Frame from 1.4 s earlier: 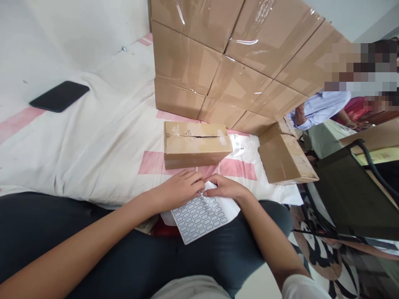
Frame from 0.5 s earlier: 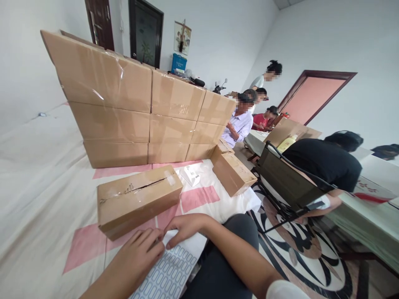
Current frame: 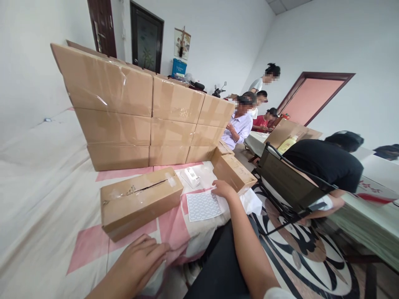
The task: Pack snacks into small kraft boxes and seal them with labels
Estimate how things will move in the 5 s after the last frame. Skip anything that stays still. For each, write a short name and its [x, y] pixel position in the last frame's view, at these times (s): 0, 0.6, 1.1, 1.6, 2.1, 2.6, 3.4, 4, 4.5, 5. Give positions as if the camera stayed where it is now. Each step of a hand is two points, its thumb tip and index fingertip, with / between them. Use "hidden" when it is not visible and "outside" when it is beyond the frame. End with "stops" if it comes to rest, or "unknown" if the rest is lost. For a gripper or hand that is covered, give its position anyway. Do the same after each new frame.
small taped kraft box: [141, 202] [141, 202] [141, 202] [139, 199] [133, 203] [132, 204] [134, 213] [141, 226] [310, 214] [270, 200]
small white label sticker: hidden [160, 223] [162, 217] [177, 200] [172, 209] hidden hidden hidden hidden hidden
left hand: [162, 251]/[168, 254] [155, 238]/[157, 224] [153, 240]/[158, 219] [112, 211]/[119, 199] [100, 211]/[104, 205] [96, 216]/[101, 210] [95, 215]/[101, 210] [106, 216]/[116, 203] [128, 227]/[137, 213] [129, 227]/[137, 215]
right hand: [213, 190]/[211, 185] [160, 234]/[166, 230] [164, 222]/[165, 225] [177, 202]/[180, 207] [173, 211]/[178, 214] [170, 210]/[173, 207] [166, 226]/[167, 204] [152, 267]/[172, 214] [301, 246]/[339, 236] [273, 234]/[302, 216]

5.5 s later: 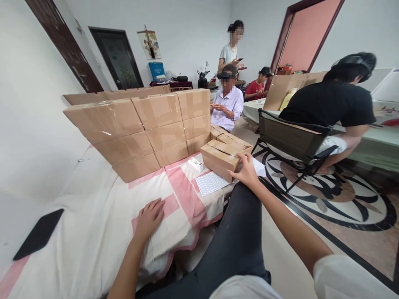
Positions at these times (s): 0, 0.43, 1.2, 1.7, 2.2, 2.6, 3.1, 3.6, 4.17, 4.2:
small taped kraft box: [224, 158] [279, 168] [252, 161] [233, 150] [222, 143] [220, 141] [221, 141] [220, 138] [217, 141] [217, 141]
small taped kraft box: [236, 142] [236, 142] [222, 145] [216, 139] hidden hidden hidden hidden hidden hidden
panel of taped-together cardboard boxes: [150, 133] [150, 133] [150, 133] [150, 133] [150, 133] [150, 133] [150, 133] [150, 133] [153, 124] [153, 125]
left hand: [160, 211]/[164, 202] [160, 211]/[163, 202] [160, 210]/[163, 203] [160, 210]/[163, 203] [161, 211]/[163, 203] [160, 210]/[164, 203] [160, 211]/[164, 203] [156, 207]/[159, 199] [115, 162]/[114, 162] [116, 162]/[115, 162]
right hand: [229, 171]/[237, 154] [283, 188]/[305, 174] [255, 174]/[269, 162] [235, 163]/[247, 149] [224, 155]/[232, 139] [224, 155]/[231, 138] [220, 149]/[231, 140] [218, 146]/[229, 136] [205, 113]/[210, 112] [205, 112]/[208, 112]

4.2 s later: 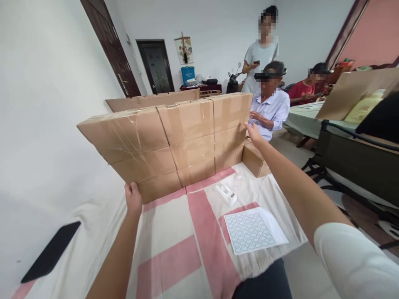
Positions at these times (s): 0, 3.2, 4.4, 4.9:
small kraft box with torn flaps: hidden [150, 151] hidden outside
panel of taped-together cardboard boxes: [180, 147] [188, 142] stops
pink snack packet: hidden [113, 178] [121, 186] [87, 218]
left hand: [134, 182]/[134, 179] [110, 200]/[120, 199] unknown
right hand: [245, 126]/[249, 124] [126, 160]/[134, 158] [108, 191]/[110, 183] [92, 212]/[91, 204]

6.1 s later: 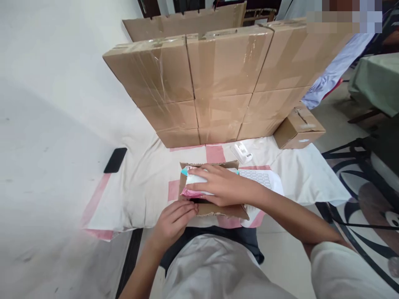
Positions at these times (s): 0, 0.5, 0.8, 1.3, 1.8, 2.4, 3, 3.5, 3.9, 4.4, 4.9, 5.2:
small kraft box with torn flaps: [211, 196] [207, 193] [207, 194] [205, 192] [204, 186] stops
pink snack packet: [199, 183] [202, 184] [199, 189] [214, 185] [214, 185] hidden hidden hidden hidden hidden hidden hidden
left hand: [189, 214]/[199, 211] [187, 213]/[195, 211] [186, 215]/[194, 213] [176, 224]/[183, 203] [178, 184]/[176, 170] [207, 178]/[212, 174] [203, 186]/[209, 186] [207, 183]/[209, 179] [207, 188]/[210, 189] [210, 193]/[209, 192] [210, 193]/[207, 196] [209, 193]/[206, 197]
right hand: [203, 192]/[188, 190] [194, 194]/[187, 190] [197, 198]/[195, 193] [221, 191]/[217, 192] [238, 182]/[231, 165] [232, 182]/[229, 170] [234, 182]/[232, 170] [234, 182]/[232, 169] [235, 183]/[233, 171] [251, 154]/[248, 154] [245, 149]/[247, 151] [243, 154]/[247, 152]

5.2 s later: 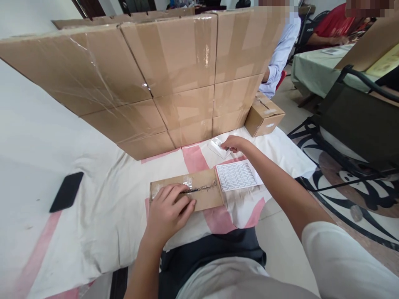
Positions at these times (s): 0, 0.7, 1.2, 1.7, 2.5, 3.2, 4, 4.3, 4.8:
small kraft box with torn flaps: [187, 193] [187, 192] [188, 192] [188, 192] [188, 192] [189, 199] [181, 204] [182, 202] [180, 199]
left hand: [190, 200]/[188, 205] [189, 199]/[187, 205] [188, 200]/[189, 203] [187, 200]/[189, 202] [187, 199]/[189, 201] [182, 211]/[183, 209] [154, 228]/[161, 217] [156, 210]/[155, 205] [159, 203]/[156, 185]
right hand: [221, 149]/[224, 146] [228, 150]/[235, 155] [231, 150]/[238, 157] [229, 153]/[236, 158] [230, 154]/[235, 159] [229, 186]/[231, 190] [198, 202]/[193, 189] stops

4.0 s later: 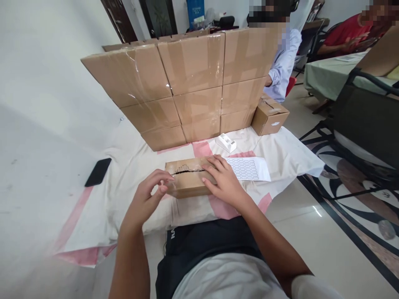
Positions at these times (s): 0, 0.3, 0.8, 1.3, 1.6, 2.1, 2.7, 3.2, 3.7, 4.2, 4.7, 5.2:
sheet of white labels: [248, 169] [248, 169] [248, 169] [248, 169] [248, 169] [248, 169] [242, 165] [240, 158] [236, 150] [220, 142] [217, 148] [227, 145]
small kraft box with torn flaps: [190, 177] [191, 176] [189, 175] [189, 175] [188, 176] [182, 170] [178, 167] stops
left hand: [169, 183]/[174, 182] [170, 177]/[169, 176] [172, 177]/[170, 164] [171, 166]/[171, 161] [178, 181]/[170, 158] [165, 170]/[157, 157] [207, 184]/[208, 177] [240, 164]/[235, 151] [230, 158]/[221, 146] [219, 155]/[209, 145] [216, 156]/[215, 151] [216, 156]/[217, 151]
right hand: [204, 177]/[201, 167] [205, 177]/[201, 167] [205, 177]/[201, 167] [205, 176]/[202, 168] [205, 176]/[202, 168] [200, 168]/[195, 158] [243, 169]/[259, 160] [242, 160]/[235, 153] [235, 150]/[234, 154] [226, 144]/[219, 149] [221, 147]/[215, 151] [226, 147]/[226, 153]

